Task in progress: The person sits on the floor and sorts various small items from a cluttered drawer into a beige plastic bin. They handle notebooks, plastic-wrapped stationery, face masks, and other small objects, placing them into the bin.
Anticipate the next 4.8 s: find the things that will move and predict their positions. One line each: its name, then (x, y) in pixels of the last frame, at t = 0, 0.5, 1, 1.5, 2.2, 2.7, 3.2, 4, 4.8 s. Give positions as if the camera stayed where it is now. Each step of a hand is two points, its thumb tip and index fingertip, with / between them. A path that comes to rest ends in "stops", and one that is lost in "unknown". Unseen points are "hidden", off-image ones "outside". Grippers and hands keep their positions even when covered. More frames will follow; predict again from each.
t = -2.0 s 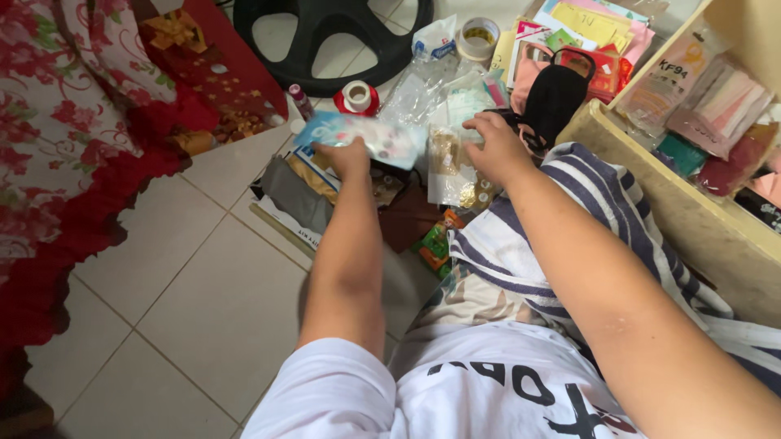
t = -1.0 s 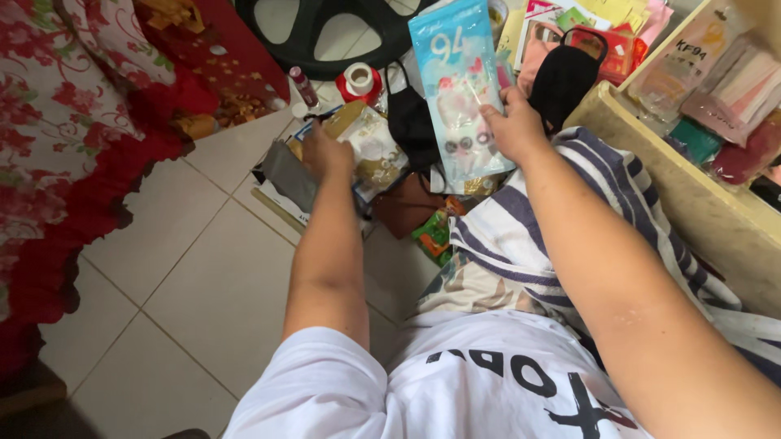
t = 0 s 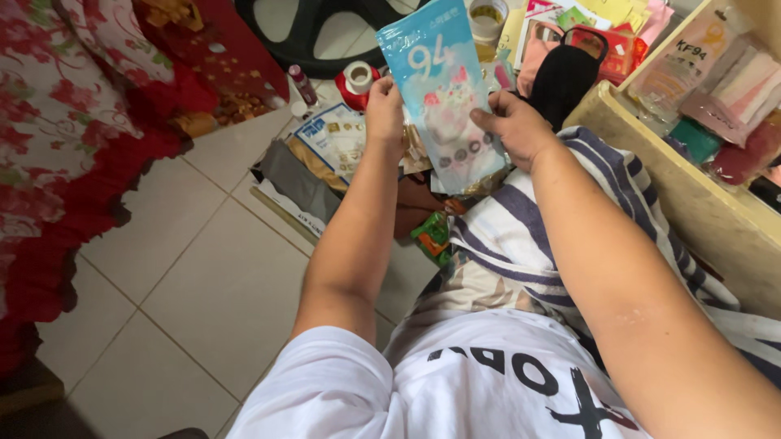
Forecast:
light blue 94 mask pack: (444, 98) (453, 96) (450, 102) (447, 96) (465, 96) (464, 103) (462, 109) (458, 103) (759, 44)
blue and white disposable mask pack: (327, 137) (319, 128) (306, 110) (391, 92) (424, 129) (422, 133) (421, 124) (428, 134) outside
tan and white mask pack: (315, 162) (315, 162) (315, 162) (315, 162) (331, 141) (347, 139) stops
red mask in clear wrapper: hidden hidden hidden hidden hidden hidden hidden (295, 61) (645, 17)
white mask pack with black lettering: hidden hidden hidden hidden hidden hidden (311, 159) (240, 66) outside
black cloth face mask: hidden hidden hidden hidden hidden hidden hidden (267, 66) (598, 43)
left hand: (399, 79)/(400, 76) (344, 135)/(327, 123) (304, 116)/(297, 116) (391, 74)/(386, 62) (335, 154)/(315, 153) (328, 163)/(314, 164) (342, 156)/(327, 170) (291, 97)/(253, 89) (620, 6)/outside
right hand: (474, 115)/(477, 113) (478, 110)/(481, 111) (475, 117)/(479, 118) (483, 101)/(479, 101) (488, 98)/(488, 105) (485, 102)/(486, 110) (482, 105)/(483, 114) (483, 104)/(488, 109) (772, 55)/(778, 56)

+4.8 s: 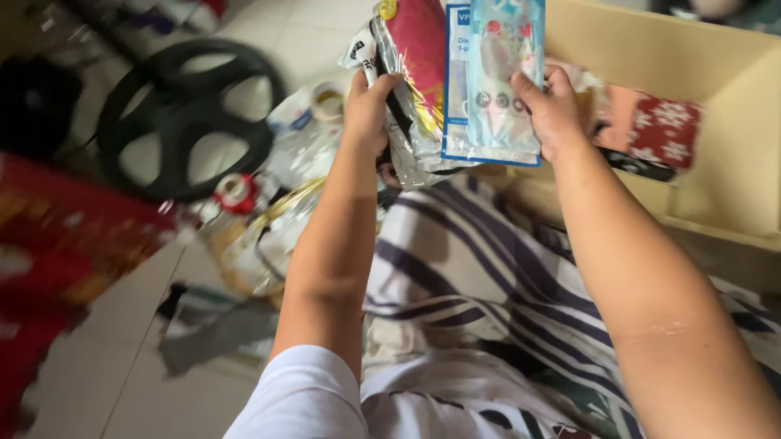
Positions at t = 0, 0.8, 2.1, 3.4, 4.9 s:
light blue 94 mask pack: (506, 71) (593, 65) (555, 90) (563, 70) hidden
blue and white disposable mask pack: (459, 83) outside outside outside hidden
red mask in clear wrapper: (417, 79) (512, 131) (514, 134) hidden (493, 76)
white mask pack with black lettering: (364, 55) (479, 67) (482, 69) (488, 41) (540, 82)
black cloth face mask: (395, 107) (480, 122) (489, 115) (515, 82) (575, 107)
left hand: (393, 79)/(387, 71) (490, 99)/(484, 88) (497, 96)/(489, 86) (500, 66)/(491, 56) (543, 130)/(543, 90)
right hand: (515, 77)/(524, 74) (586, 80)/(603, 68) (545, 104)/(585, 78) (541, 82)/(538, 71) (565, 125)/(572, 99)

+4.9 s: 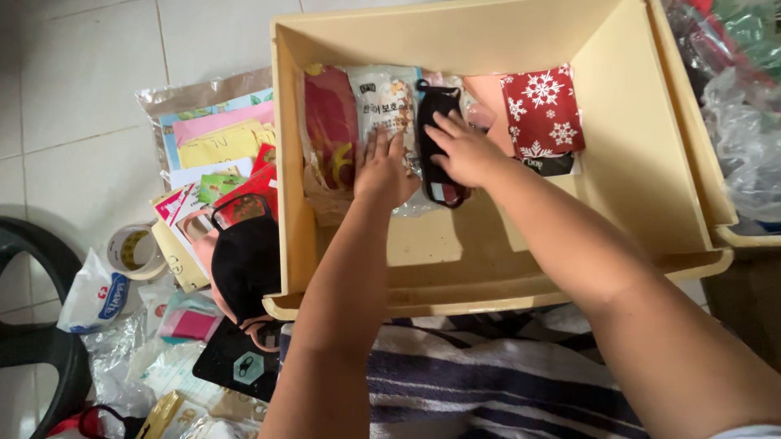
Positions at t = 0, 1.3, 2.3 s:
red mask in clear wrapper: (330, 134) (330, 134) (325, 181)
white mask pack with black lettering: (387, 122) (392, 131) (383, 169)
black cloth face mask: (439, 140) (462, 151) (354, 259)
left hand: (416, 179)/(395, 131) (402, 156)/(394, 125) (277, 202)/(278, 186)
right hand: (438, 159)/(432, 126) (477, 161)/(464, 146) (408, 240)/(386, 228)

